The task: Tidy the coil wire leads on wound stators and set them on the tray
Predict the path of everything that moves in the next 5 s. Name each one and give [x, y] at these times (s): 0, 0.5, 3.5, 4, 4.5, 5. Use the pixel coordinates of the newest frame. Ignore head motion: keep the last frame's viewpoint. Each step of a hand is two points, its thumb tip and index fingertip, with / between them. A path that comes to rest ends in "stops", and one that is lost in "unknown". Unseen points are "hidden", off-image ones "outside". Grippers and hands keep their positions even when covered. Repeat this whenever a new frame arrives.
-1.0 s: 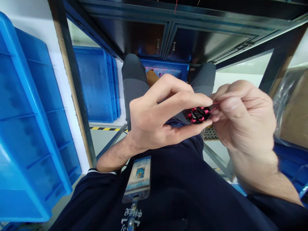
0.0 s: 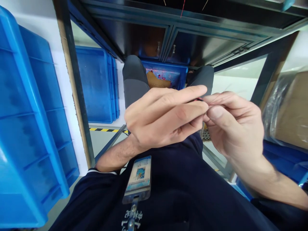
stator with red coils: [198, 101] [196, 120] hidden [222, 25] outside outside
left hand: [200, 121]/[208, 110] [202, 106]/[205, 109] [212, 121]/[218, 107] unknown
right hand: [202, 111]/[206, 97] [207, 118]/[205, 120] [233, 145]/[219, 143] outside outside unknown

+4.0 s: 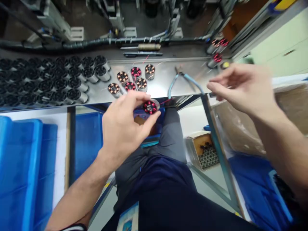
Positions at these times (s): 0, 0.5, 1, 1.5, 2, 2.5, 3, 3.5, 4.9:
stator with red coils: [151, 107] [154, 87] [158, 87] [158, 87] [158, 87] [158, 87] [158, 87] [158, 87] hidden
stator with red coils: [215, 60] [218, 60] [137, 150] [139, 151] [143, 140] [143, 141] [143, 147] [143, 150] [140, 157]
left hand: [159, 113]/[152, 101] [158, 102]/[159, 85] [161, 160]/[151, 137] [148, 159]/[149, 151] [155, 153]/[148, 129] [155, 144]/[151, 141] [164, 154]/[155, 134] [160, 147]/[158, 141] [162, 162]/[155, 148]
right hand: [206, 87]/[213, 85] [205, 66]/[219, 66] [161, 141]/[164, 121] [154, 146]/[153, 129] [149, 142]/[159, 122] [154, 147]/[163, 127] [152, 149]/[162, 140] [156, 145]/[157, 141] [154, 145]/[156, 145]

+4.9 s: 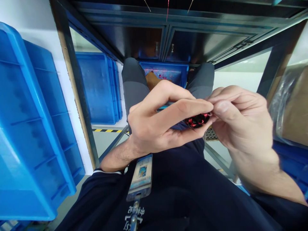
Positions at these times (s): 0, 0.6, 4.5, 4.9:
stator with red coils: [198, 119] [195, 116] hidden [173, 112]
left hand: [207, 131]/[230, 108] [205, 120]/[192, 108] [184, 132]/[201, 142] [178, 121]/[177, 105]
right hand: [206, 104]/[212, 105] [229, 96]/[225, 118] [200, 152]/[208, 151] unknown

